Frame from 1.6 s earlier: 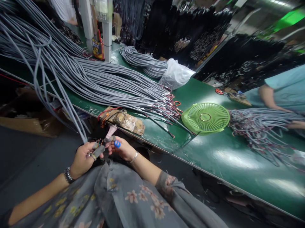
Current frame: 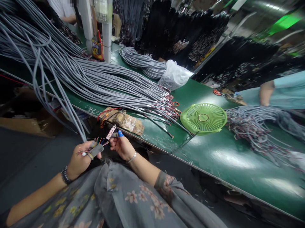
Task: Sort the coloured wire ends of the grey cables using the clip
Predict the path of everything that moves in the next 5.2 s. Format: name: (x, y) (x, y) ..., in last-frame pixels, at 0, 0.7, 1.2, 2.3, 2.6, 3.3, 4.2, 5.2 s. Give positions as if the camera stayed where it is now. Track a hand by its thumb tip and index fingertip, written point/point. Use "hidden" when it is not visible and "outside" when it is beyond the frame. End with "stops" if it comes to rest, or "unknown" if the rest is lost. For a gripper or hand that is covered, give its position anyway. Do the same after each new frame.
left hand: (100, 147)/(99, 157) (105, 144)/(103, 154) (101, 146)/(100, 156) (102, 146)/(101, 155) (100, 149)/(101, 156) (102, 146)/(100, 156) (102, 146)/(101, 155) (103, 144)/(103, 152)
right hand: (115, 128)/(110, 137) (112, 126)/(107, 133) (110, 127)/(108, 134) (114, 125)/(106, 134) (104, 145)/(106, 145) (108, 139)/(107, 142) (113, 122)/(106, 132) (110, 126)/(107, 130)

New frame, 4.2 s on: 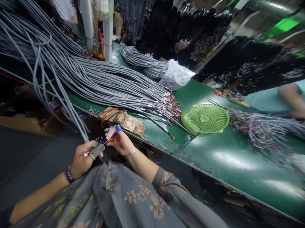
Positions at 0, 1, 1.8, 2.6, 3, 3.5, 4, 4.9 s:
grey cables with coloured wire ends: (85, 137) (85, 136) (84, 139) (82, 140) (82, 141) (85, 139) (84, 145) (84, 142)
left hand: (103, 147)/(101, 156) (103, 144)/(103, 152) (105, 149)/(107, 142) (90, 157)/(97, 151) (94, 159)/(100, 151) (99, 153)/(100, 155) (101, 166)/(100, 170) (105, 151)/(103, 157)
right hand: (114, 123)/(107, 132) (111, 126)/(108, 131) (109, 146)/(109, 148) (106, 156)/(104, 156) (104, 157)/(105, 157) (101, 146)/(108, 147) (105, 161)/(110, 159) (101, 147)/(105, 146)

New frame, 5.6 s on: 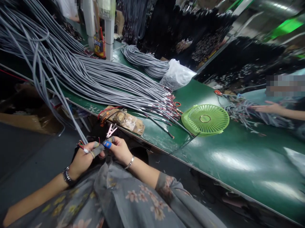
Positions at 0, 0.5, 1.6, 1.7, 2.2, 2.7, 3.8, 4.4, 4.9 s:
grey cables with coloured wire ends: (83, 139) (84, 139) (84, 138) (83, 138) (83, 137) (83, 138) (85, 134) (85, 131) (84, 135)
left hand: (102, 148)/(103, 155) (103, 150)/(103, 157) (105, 146)/(102, 155) (105, 147)/(102, 155) (102, 146)/(99, 154) (101, 146)/(99, 155) (102, 147)/(97, 154) (108, 145)/(102, 150) (103, 149)/(98, 159)
right hand: (101, 144)/(107, 145) (101, 148)/(103, 145) (103, 144)/(108, 144) (103, 144)/(107, 145) (105, 143)/(106, 145) (103, 143)/(107, 146) (114, 125)/(110, 135) (111, 121)/(107, 128) (113, 123)/(108, 130)

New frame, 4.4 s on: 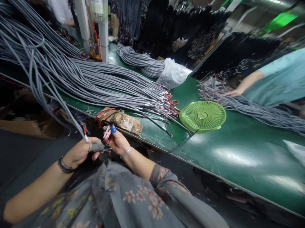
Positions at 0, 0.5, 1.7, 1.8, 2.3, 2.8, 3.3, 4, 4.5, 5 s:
grey cables with coloured wire ends: (82, 134) (82, 138) (82, 138) (82, 138) (82, 137) (83, 138) (82, 139) (82, 139) (82, 139) (82, 142)
left hand: (106, 146)/(100, 152) (101, 151)/(97, 161) (101, 148)/(97, 158) (99, 148)/(97, 159) (101, 145)/(99, 155) (102, 145)/(101, 154) (98, 147)/(98, 155) (102, 145)/(100, 154) (102, 148)/(100, 156) (102, 152)/(100, 159)
right hand: (108, 122)/(106, 130) (111, 124)/(106, 131) (112, 123)/(105, 132) (110, 126)/(107, 132) (111, 126)/(110, 134) (110, 122)/(105, 128) (110, 125)/(106, 132) (109, 126)/(106, 130) (112, 125)/(105, 134) (99, 148)/(102, 147)

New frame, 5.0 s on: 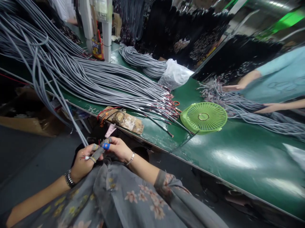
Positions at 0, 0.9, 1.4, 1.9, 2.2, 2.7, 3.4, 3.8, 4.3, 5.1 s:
left hand: (104, 151)/(101, 158) (103, 149)/(101, 157) (107, 144)/(103, 153) (104, 147)/(101, 155) (102, 146)/(100, 155) (104, 149)/(101, 155) (104, 150)/(102, 157) (104, 149)/(101, 157) (101, 146)/(99, 155) (104, 145)/(101, 153)
right hand: (101, 146)/(104, 146) (108, 138)/(106, 142) (112, 123)/(105, 131) (116, 122)/(108, 132) (112, 126)/(108, 133) (107, 143)/(107, 144) (102, 147)/(105, 145) (101, 145)/(105, 145) (111, 131)/(108, 139) (115, 121)/(107, 130)

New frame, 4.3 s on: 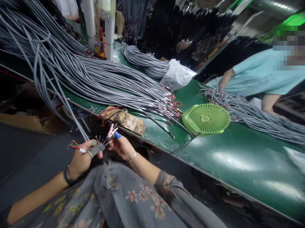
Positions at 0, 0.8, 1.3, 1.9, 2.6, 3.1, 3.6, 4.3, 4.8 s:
left hand: (102, 146)/(100, 154) (105, 144)/(102, 153) (104, 143)/(102, 151) (105, 142)/(102, 151) (106, 152)/(104, 155) (105, 151)/(104, 156) (102, 147)/(100, 153) (103, 148)/(102, 152) (105, 150)/(103, 154)
right hand: (112, 131)/(109, 138) (116, 120)/(108, 130) (117, 123)/(109, 131) (117, 121)/(108, 130) (102, 148)/(105, 145) (102, 147)/(106, 145) (105, 140)/(108, 142) (100, 145)/(106, 144) (101, 143)/(107, 144)

